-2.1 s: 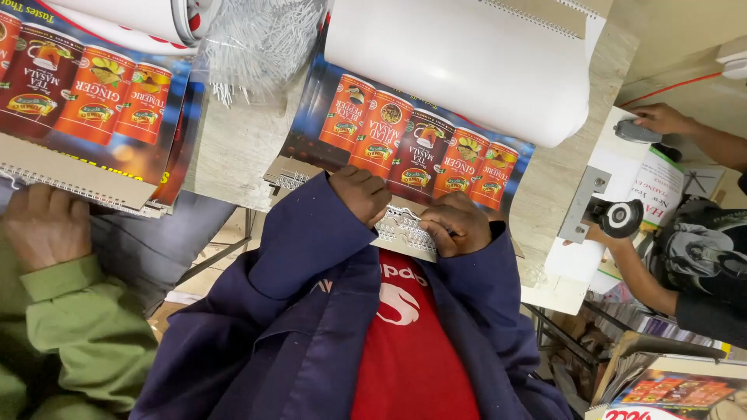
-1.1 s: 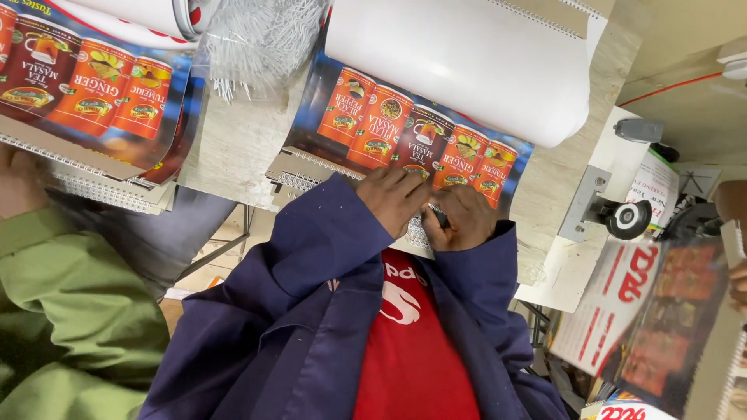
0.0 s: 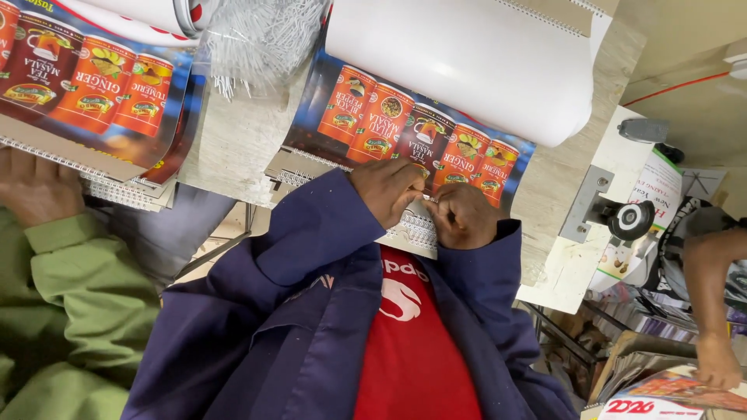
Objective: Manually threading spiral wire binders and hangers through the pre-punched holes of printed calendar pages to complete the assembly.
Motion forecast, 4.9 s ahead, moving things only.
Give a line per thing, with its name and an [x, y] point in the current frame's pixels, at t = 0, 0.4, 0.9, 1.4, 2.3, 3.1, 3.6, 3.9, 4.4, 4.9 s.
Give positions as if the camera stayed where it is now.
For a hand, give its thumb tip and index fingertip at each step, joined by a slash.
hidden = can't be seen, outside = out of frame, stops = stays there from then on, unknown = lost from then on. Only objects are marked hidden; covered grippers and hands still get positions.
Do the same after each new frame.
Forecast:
white wire hanger: [426, 198] [423, 204] [422, 205] [426, 208] [423, 201] [424, 209] [410, 198] stops
left hand: [422, 194]/[417, 191] [406, 198]/[414, 190] [403, 203]/[415, 192] [407, 200]/[415, 193] [423, 193]/[412, 187] [432, 214]/[425, 201] [406, 194]/[408, 185] [405, 192]/[405, 186] [412, 198]/[413, 188] [415, 200]/[409, 187]
right hand: [421, 204]/[432, 207] [418, 203]/[430, 207] [417, 203]/[423, 205] [418, 208]/[423, 210] [423, 203]/[430, 204] [420, 200]/[423, 207] [431, 201]/[430, 208] [433, 199]/[429, 208] [438, 198]/[441, 207] [438, 207]/[438, 214]

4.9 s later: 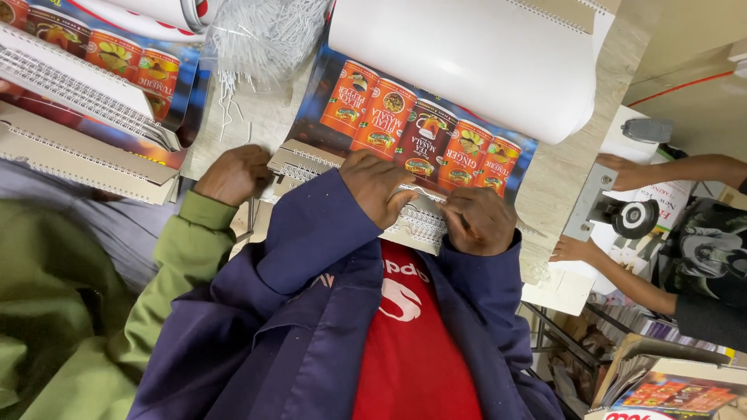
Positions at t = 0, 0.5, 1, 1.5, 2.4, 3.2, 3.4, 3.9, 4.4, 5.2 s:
spiral-bound spice calendar: [420, 135] [422, 134] [473, 36] [490, 15] outside [488, 28] stops
white wire hanger: [418, 189] [421, 186] outside outside outside outside outside outside outside hidden
white wire hanger: hidden hidden hidden hidden hidden hidden hidden [217, 113] [454, 195] [493, 183]
left hand: [418, 195]/[413, 182] [421, 191]/[414, 187] [422, 198]/[423, 189] [371, 79]/[321, 5] [378, 37]/outside [243, 124]/[233, 132] [235, 122]/[234, 131] [213, 135]/[211, 149] [436, 205]/[426, 211] [387, 206]/[387, 194]
right hand: [442, 201]/[442, 207] [442, 207]/[447, 192] [649, 39]/[658, 26] [536, 136]/[611, 108] [580, 88]/[586, 90] [543, 191]/[547, 174] [509, 192]/[507, 176] [498, 201]/[503, 181] [440, 204]/[432, 176] [482, 199]/[479, 183]

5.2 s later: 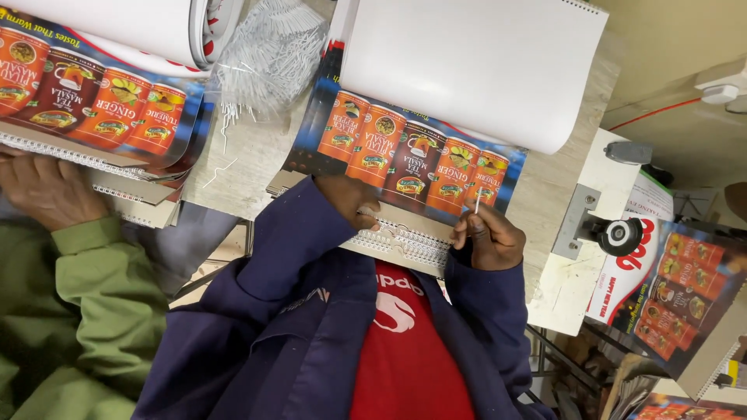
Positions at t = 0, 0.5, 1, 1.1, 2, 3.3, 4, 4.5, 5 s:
white wire hanger: [477, 201] [435, 211] [419, 220] [419, 225] [449, 211] [414, 225] [409, 223] [398, 219] [407, 209]
left hand: [379, 224]/[380, 214] [384, 217]/[392, 204] [394, 190]/[389, 185] [394, 190]/[388, 185] [401, 218]/[397, 209] [392, 214]/[388, 210] [398, 215]/[392, 210] [376, 201]/[373, 208] [385, 205]/[389, 195]
right hand: [468, 216]/[465, 201] [449, 218]/[447, 223] [435, 229]/[434, 236] [434, 230]/[435, 239] [460, 216]/[463, 212] [420, 235]/[427, 237] [416, 233]/[421, 232] [405, 222]/[409, 228] [419, 226]/[427, 214]

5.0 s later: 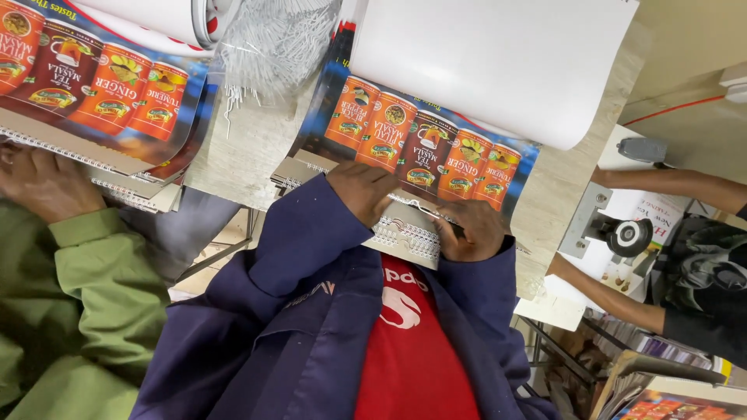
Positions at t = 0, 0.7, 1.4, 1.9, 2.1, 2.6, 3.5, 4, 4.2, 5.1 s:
spiral-bound spice calendar: [420, 149] [423, 146] [422, 145] [424, 147] [421, 149] [492, 54] [470, 65] stops
white wire hanger: [416, 204] [431, 212] [429, 212] [433, 217] [431, 217] [448, 150] outside stops
white wire hanger: hidden hidden hidden hidden hidden [225, 111] [410, 210] [412, 194] [403, 188] [418, 124]
left hand: [392, 198]/[397, 188] [417, 201]/[419, 197] [425, 207]/[420, 207] [431, 215]/[431, 200] [420, 244]/[421, 222] [259, 126]/[269, 130] [401, 213]/[401, 210] [415, 193]/[407, 194] [390, 182]/[388, 173] [380, 205]/[370, 209]
right hand: [425, 221]/[434, 208] [427, 210]/[429, 208] [426, 213]/[436, 212] [424, 215]/[430, 209] [442, 220]/[445, 220] [679, 25]/[695, 10] [408, 214]/[405, 197] [420, 196]/[412, 186] [410, 200]/[412, 183] [411, 141]/[421, 136]

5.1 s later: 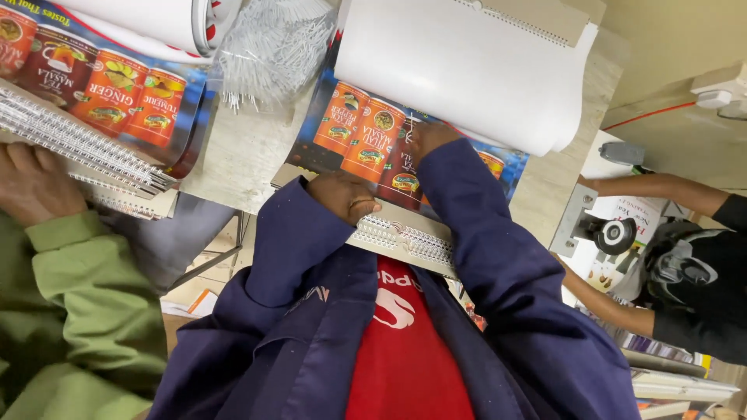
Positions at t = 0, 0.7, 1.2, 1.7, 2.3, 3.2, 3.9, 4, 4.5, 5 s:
white wire hanger: [411, 128] [425, 146] [444, 192] [458, 193] [458, 190] [411, 221] [416, 216] [416, 216] [410, 216] [398, 214]
left hand: [380, 206]/[369, 210] [381, 221]/[376, 209] [378, 201]/[369, 206] [372, 220]/[379, 214] [385, 188]/[375, 186] [393, 215]/[389, 204] [393, 213]/[388, 204] [394, 212]/[390, 205] [393, 215]/[392, 206] [385, 211]/[388, 200]
right hand: [404, 145]/[414, 139] [433, 174]/[440, 162] [459, 228]/[448, 220] [470, 198]/[458, 194] [464, 203]/[463, 187] [412, 232]/[418, 230] [422, 220]/[428, 225] [418, 223]/[428, 231] [410, 222]/[417, 226] [410, 224]/[407, 220]

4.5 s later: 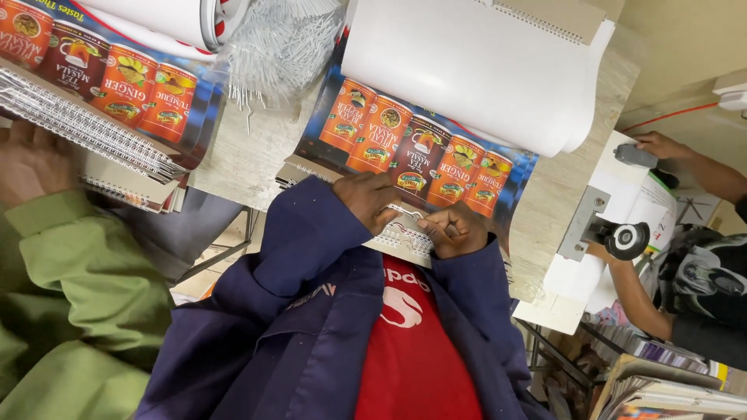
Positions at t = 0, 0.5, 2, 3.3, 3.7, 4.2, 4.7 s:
white wire hanger: [414, 215] [403, 212] [411, 215] [426, 217] [429, 220] [430, 216] [427, 205]
left hand: [398, 212]/[397, 204] [390, 208]/[393, 198] [403, 207]/[406, 187] [424, 215]/[416, 206] [426, 217]/[417, 213] [426, 219]/[426, 210] [411, 202]/[417, 193]
right hand: [415, 220]/[422, 225] [415, 223]/[412, 219] [419, 232]/[420, 222] [420, 216]/[429, 215] [421, 218]/[427, 218] [419, 217]/[427, 215] [427, 207]/[434, 203]

